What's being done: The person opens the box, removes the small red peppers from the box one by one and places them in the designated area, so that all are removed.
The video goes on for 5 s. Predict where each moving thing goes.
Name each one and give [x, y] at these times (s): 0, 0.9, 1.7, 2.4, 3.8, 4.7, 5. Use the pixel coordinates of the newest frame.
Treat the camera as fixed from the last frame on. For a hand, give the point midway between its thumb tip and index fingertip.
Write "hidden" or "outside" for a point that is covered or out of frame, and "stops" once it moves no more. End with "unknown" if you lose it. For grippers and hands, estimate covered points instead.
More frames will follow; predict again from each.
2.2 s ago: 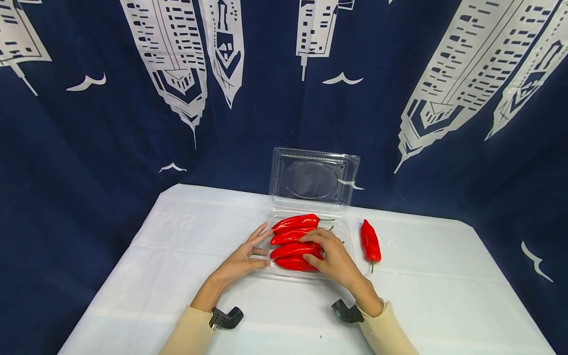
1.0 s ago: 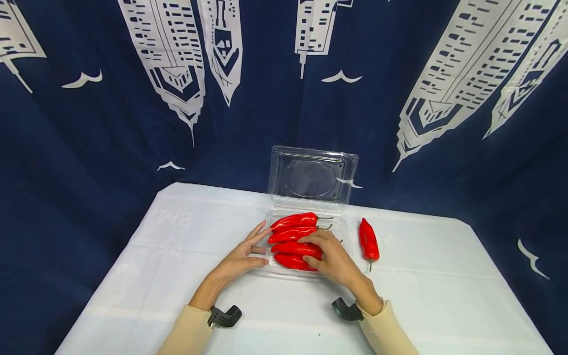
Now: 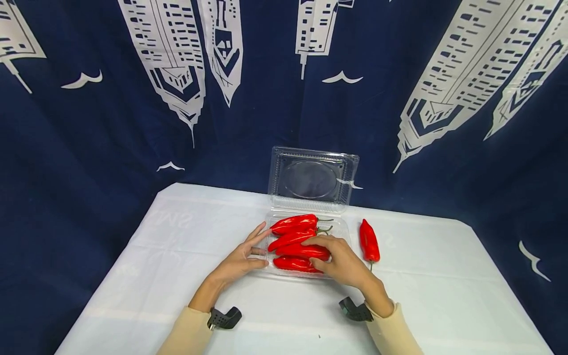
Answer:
small red pepper: [304, 251] [319, 240] [343, 230] [365, 226] [388, 227] [390, 239] [389, 241]
right hand: [313, 253] [328, 243] [347, 232] [365, 227] [389, 228] [392, 236] [391, 236]

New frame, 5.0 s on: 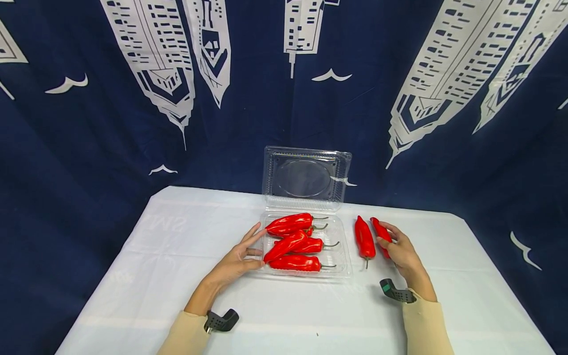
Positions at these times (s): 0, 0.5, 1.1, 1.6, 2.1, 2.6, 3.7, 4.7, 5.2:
right hand: [385, 232] [385, 233] [385, 233] [385, 232] [386, 232] [389, 226] [333, 225] [296, 243] [292, 247]

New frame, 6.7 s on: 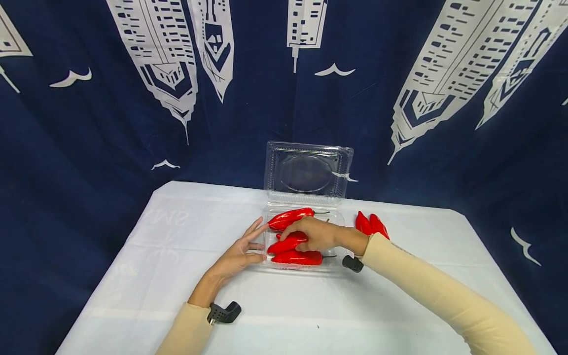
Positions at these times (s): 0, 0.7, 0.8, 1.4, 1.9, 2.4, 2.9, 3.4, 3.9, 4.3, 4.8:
small red pepper: [289, 243] [299, 237] [301, 235] [321, 221] [334, 214] [367, 212] [393, 217] [403, 224] [404, 230] [401, 235] [398, 237]
right hand: [294, 246] [303, 240] [305, 238] [324, 224] [340, 217] [373, 213] [397, 215] [407, 221] [408, 228] [405, 232] [401, 232]

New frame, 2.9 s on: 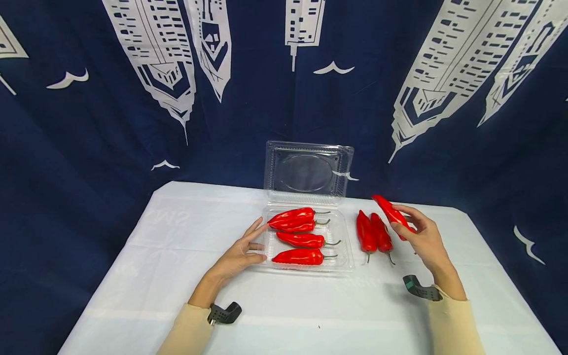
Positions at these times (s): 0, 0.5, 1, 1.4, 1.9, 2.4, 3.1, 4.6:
small red pepper: [394, 216] [405, 224] [405, 230] [402, 234] stops
right hand: [398, 215] [408, 220] [409, 227] [406, 231] [402, 231] [403, 230] [405, 229] [400, 218]

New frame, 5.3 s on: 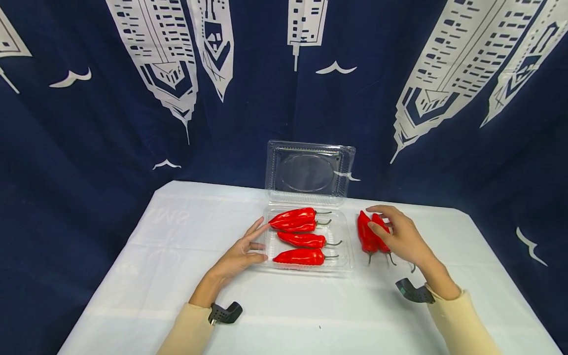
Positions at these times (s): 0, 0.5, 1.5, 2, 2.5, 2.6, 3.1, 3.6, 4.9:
small red pepper: [300, 256] [300, 256] [300, 256] [300, 257] [297, 257] [296, 257] [296, 256] [298, 255] [307, 241]
right hand: [375, 218] [348, 230] [312, 252] [310, 254] [308, 255] [308, 255] [305, 255] [302, 254] [317, 243]

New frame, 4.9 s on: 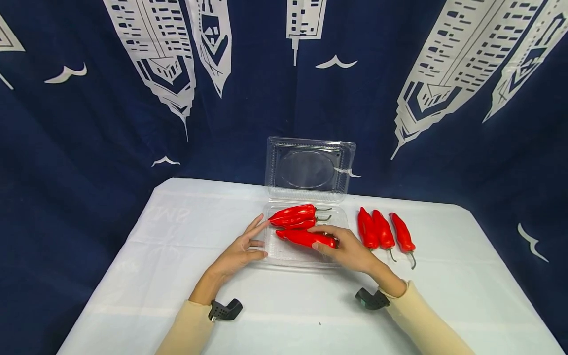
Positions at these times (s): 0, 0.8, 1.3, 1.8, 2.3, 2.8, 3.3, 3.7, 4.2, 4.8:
small red pepper: [307, 239] [337, 232] [358, 228] [369, 225] [387, 224] [407, 222] [419, 225] [424, 228] [422, 236] [418, 237]
right hand: [317, 240] [343, 232] [364, 227] [376, 225] [395, 224] [415, 221] [424, 221] [430, 226] [430, 232] [429, 235]

